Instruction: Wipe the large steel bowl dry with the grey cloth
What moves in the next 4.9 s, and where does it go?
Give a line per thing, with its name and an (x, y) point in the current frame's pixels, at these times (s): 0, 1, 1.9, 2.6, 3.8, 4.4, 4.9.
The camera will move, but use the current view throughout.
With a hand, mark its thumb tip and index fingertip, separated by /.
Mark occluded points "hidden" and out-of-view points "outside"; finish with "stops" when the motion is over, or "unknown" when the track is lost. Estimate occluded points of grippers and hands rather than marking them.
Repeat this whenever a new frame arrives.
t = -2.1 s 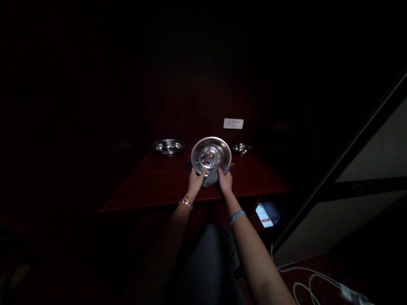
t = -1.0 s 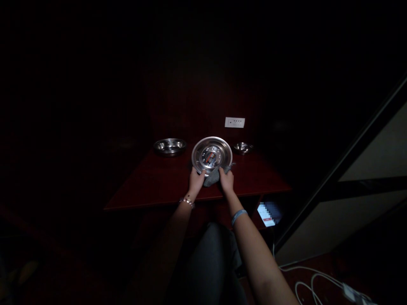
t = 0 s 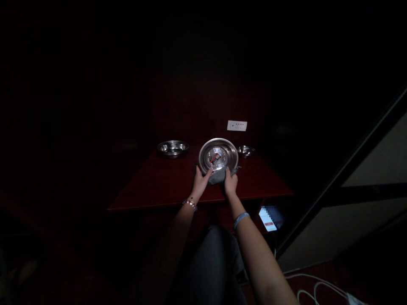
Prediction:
left hand: (211, 169)/(205, 163) (203, 168)/(205, 167) (203, 169)/(205, 167) (204, 170)/(205, 167) (202, 169)/(202, 165) (198, 166)/(201, 164) unknown

